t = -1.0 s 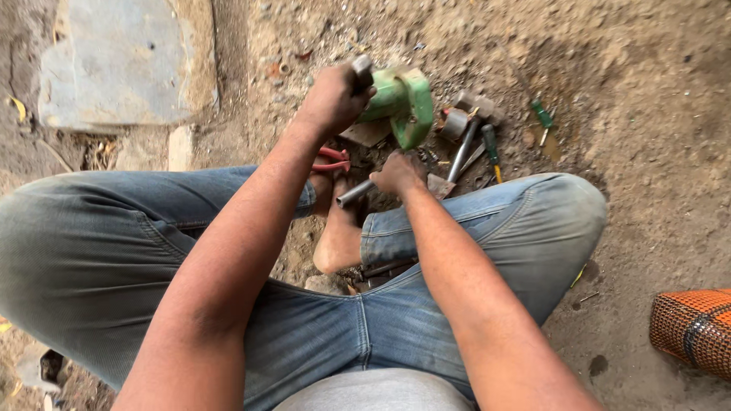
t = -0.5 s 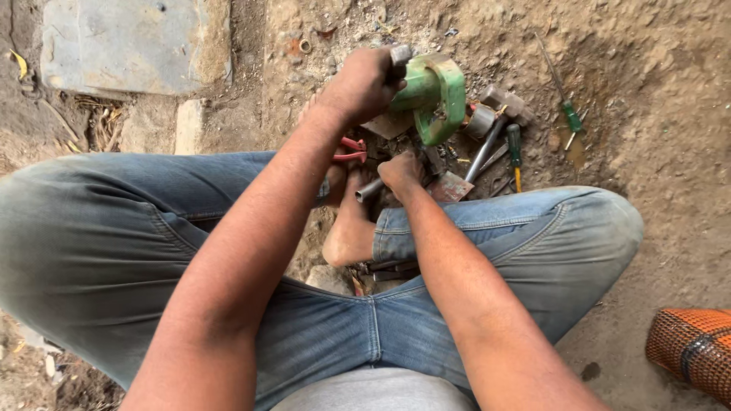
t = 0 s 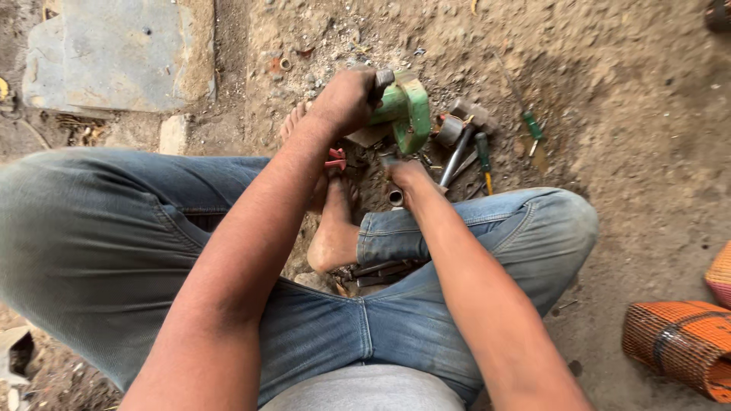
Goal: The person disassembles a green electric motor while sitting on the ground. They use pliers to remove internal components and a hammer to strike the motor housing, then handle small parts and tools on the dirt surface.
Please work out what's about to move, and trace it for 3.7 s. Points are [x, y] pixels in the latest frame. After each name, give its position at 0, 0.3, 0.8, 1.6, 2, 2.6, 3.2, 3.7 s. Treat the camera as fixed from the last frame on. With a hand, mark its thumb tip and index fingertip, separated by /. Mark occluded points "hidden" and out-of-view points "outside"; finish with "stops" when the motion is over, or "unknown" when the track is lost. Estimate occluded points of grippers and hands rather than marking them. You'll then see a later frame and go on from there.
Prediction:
steel hammer with pipe handle: [394, 178] [393, 178] [385, 186] [380, 186] [359, 183] stops
steel chisel: [380, 85] [366, 74] [388, 98] [325, 75] [330, 128] [260, 97] [290, 93] [298, 93]
left hand: [386, 93]/[382, 86] [382, 94]/[377, 82] [387, 110]/[388, 93] [358, 77]/[328, 101] [350, 137]/[318, 109] [282, 90]/[270, 101] [302, 101]/[298, 96] [317, 97]/[308, 98]
right hand: [377, 160]/[373, 165] [406, 184]/[406, 185] [384, 200]/[386, 206] [390, 220]/[391, 216] [376, 218]/[379, 206] [375, 220]/[375, 219] [379, 215]/[385, 209] [378, 219]/[384, 209]

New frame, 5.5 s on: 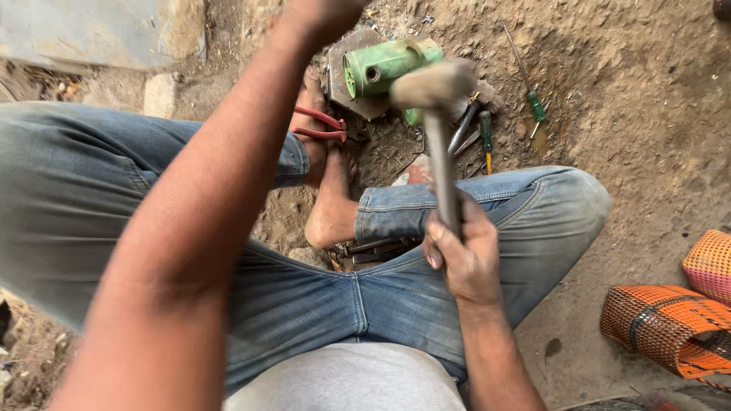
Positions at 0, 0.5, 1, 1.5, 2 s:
steel hammer with pipe handle: [437, 131] [487, 137] [469, 131] [465, 130] [531, 145]
steel chisel: hidden [376, 41] [382, 35] [383, 39] [398, 67]
green motor housing: [386, 69] [409, 77] [407, 75] [404, 78] [411, 83]
right hand: [430, 218]/[429, 191] [445, 186]/[442, 189] [432, 187]/[434, 194] [431, 186]/[433, 195] [474, 184]/[471, 191]

